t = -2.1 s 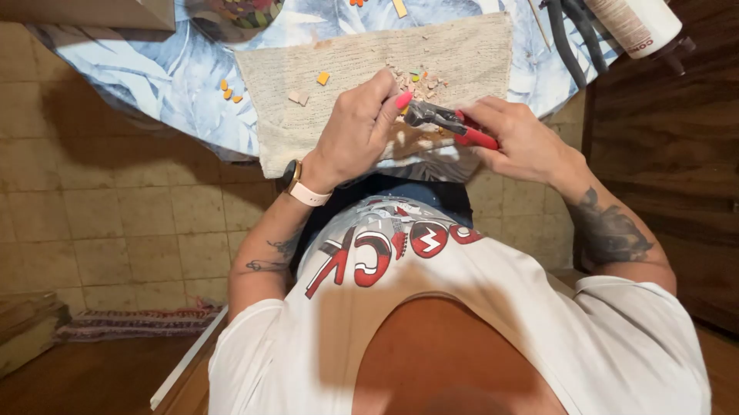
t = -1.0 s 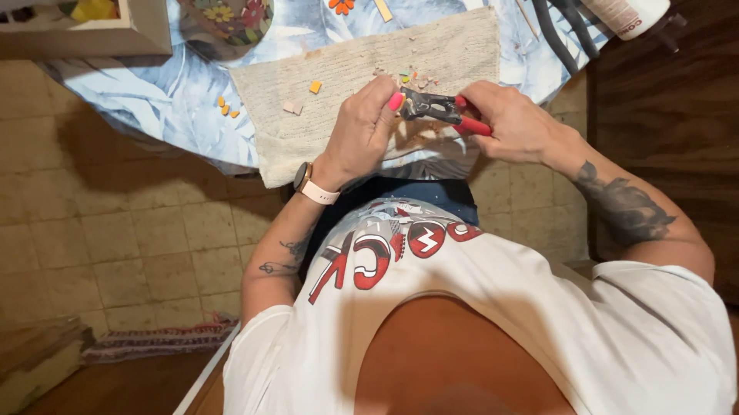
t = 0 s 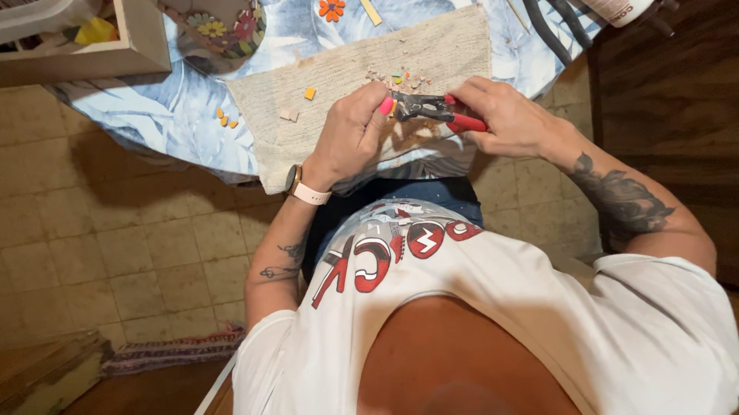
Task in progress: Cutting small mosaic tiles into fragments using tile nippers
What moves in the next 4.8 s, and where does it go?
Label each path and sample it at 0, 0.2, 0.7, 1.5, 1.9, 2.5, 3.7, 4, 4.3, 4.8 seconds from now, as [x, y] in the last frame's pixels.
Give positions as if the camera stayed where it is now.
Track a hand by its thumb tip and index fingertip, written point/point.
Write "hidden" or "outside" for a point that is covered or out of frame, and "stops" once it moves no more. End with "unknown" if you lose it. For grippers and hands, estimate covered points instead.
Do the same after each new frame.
red-handled tile nippers: [436, 111] [437, 110] [439, 112] [440, 118] [442, 121] [444, 122] [442, 121] [445, 124] stops
small yellow mosaic tile: [394, 107] [392, 107] [393, 106] [392, 116] [391, 119] [395, 122] [394, 119] [396, 121] stops
left hand: [387, 102]/[387, 114] [386, 104]/[388, 114] [385, 102]/[389, 115] [388, 112]/[391, 118] [384, 116]/[387, 125] [388, 119]/[397, 120] [388, 115]/[393, 122] [390, 115]/[394, 128] [394, 114]/[397, 123] [396, 116]/[386, 128]
right hand: [465, 137]/[451, 105] [466, 139]/[452, 108] [466, 140]/[454, 115] [466, 144]/[448, 112] [465, 146]/[448, 118] [470, 145]/[449, 115] [469, 146]/[446, 115] [475, 145]/[456, 128] [475, 143]/[450, 114] [480, 143]/[451, 114]

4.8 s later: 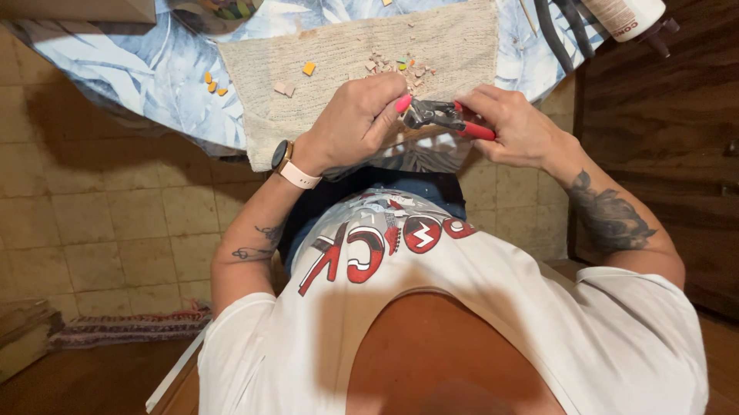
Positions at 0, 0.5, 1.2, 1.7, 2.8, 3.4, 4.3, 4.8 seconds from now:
small yellow mosaic tile: [408, 108] [412, 108] [408, 104] [408, 104] [411, 109] [415, 108] [425, 104] [423, 107]
left hand: [406, 100]/[392, 112] [412, 101]/[395, 111] [400, 93]/[393, 112] [400, 101]/[403, 117] [402, 103]/[403, 117] [408, 106]/[410, 115] [421, 101]/[419, 113] [422, 104]/[413, 116]
right hand: [481, 139]/[455, 106] [480, 146]/[460, 111] [478, 146]/[459, 114] [472, 146]/[455, 115] [474, 147]/[460, 117] [476, 146]/[462, 112] [479, 146]/[473, 121] [485, 144]/[461, 107]

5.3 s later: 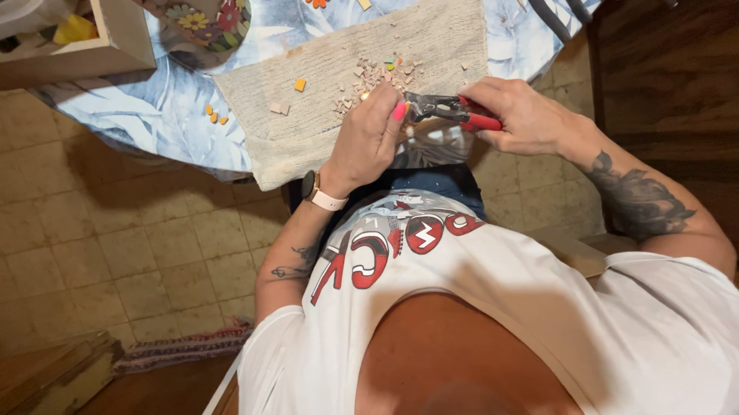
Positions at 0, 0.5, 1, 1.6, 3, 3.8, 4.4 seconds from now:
right hand: [482, 132]/[459, 100] [493, 126]/[474, 114] [475, 133]/[455, 95] [481, 133]/[465, 113] [481, 138]/[455, 101] [481, 137]/[456, 101] [485, 133]/[464, 113]

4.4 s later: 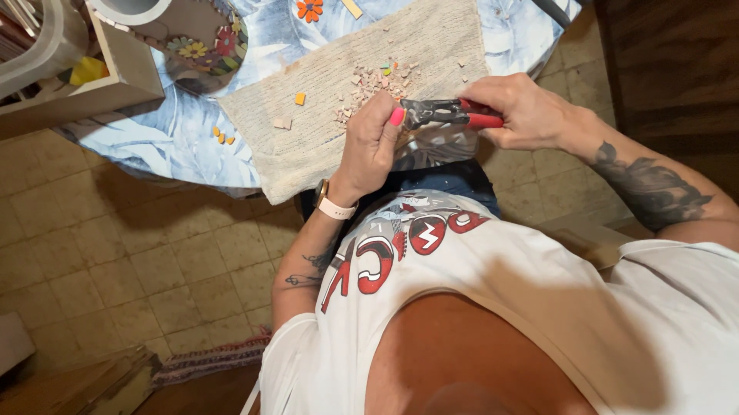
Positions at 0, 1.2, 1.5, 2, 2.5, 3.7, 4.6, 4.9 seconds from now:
red-handled tile nippers: [451, 113] [445, 30] [461, 32] [464, 28] [445, 35] [423, 86] [428, 96] [429, 98]
small yellow mosaic tile: [403, 115] [243, 143] [214, 148] stops
small yellow mosaic tile: [300, 99] [300, 99] [300, 99] [300, 99] [300, 99] [356, 87] [373, 101] [376, 101]
left hand: [397, 112]/[395, 129] [200, 152]/[193, 158] [156, 154]/[151, 159] [208, 153]/[216, 154] [321, 110]/[297, 107] [347, 87]/[351, 82] [364, 94]/[365, 93] [367, 95]/[367, 91]
right hand: [487, 127]/[464, 109] [425, 71]/[425, 49] [439, 69]/[442, 45] [441, 73]/[440, 47] [435, 80]/[426, 52] [456, 112]/[438, 89] [463, 120]/[437, 84] [463, 121]/[438, 87]

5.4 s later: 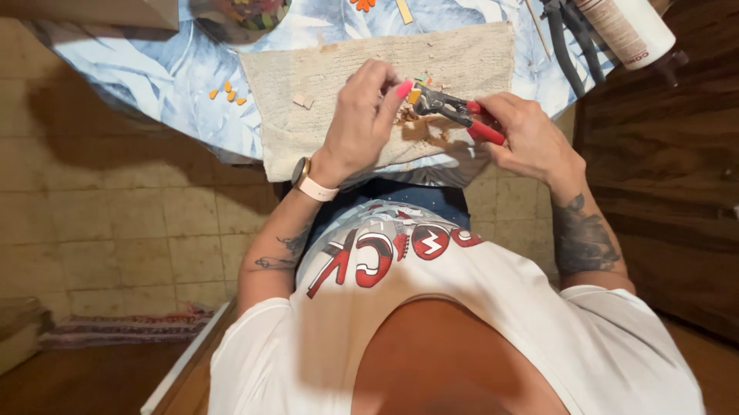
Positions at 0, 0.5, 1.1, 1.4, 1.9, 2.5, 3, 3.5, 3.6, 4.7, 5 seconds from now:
red-handled tile nippers: [458, 112] [465, 119] [464, 118] [463, 120] [460, 122] [461, 129] [462, 134] [458, 141] [458, 141] [460, 146] [465, 145]
small yellow mosaic tile: [413, 97] [427, 98] [425, 96] [425, 100] [427, 101] [423, 114] [422, 120] [418, 126] [417, 128] [425, 129] [431, 128]
left hand: [406, 82]/[398, 97] [433, 91]/[418, 109] [424, 91]/[419, 111] [426, 95]/[417, 114] [425, 96]/[420, 116] [425, 111]/[415, 124] [422, 116]/[419, 128] [413, 124]/[413, 134] [413, 123]/[414, 134] [422, 124]/[422, 137] [426, 123]/[424, 134]
right hand: [483, 141]/[478, 114] [493, 148]/[488, 129] [484, 152]/[479, 111] [479, 152]/[476, 113] [481, 155]/[475, 127] [483, 161]/[474, 121] [484, 162]/[475, 131] [478, 167]/[468, 129] [477, 167]/[466, 129] [474, 176]/[467, 141] [478, 171]/[471, 138]

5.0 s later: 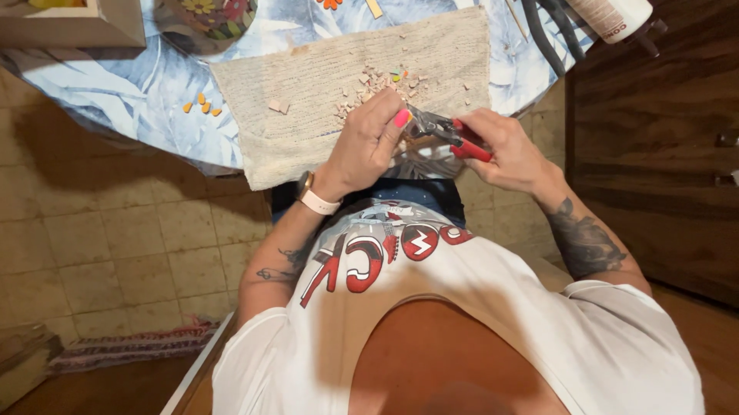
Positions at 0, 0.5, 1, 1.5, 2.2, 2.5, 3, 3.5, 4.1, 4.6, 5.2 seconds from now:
small yellow mosaic tile: [410, 120] [402, 128] [404, 129] [401, 136] [403, 128] [403, 132] [401, 134] [404, 130] [399, 138] [407, 125] [412, 123]
left hand: [402, 115]/[402, 126] [396, 122]/[403, 126] [395, 122]/[410, 124] [396, 132]/[411, 126] [394, 122]/[398, 136] [395, 125]/[400, 134] [389, 127]/[401, 132] [396, 124]/[410, 126] [404, 131]/[380, 139] [405, 120]/[405, 130] [407, 116]/[408, 129]

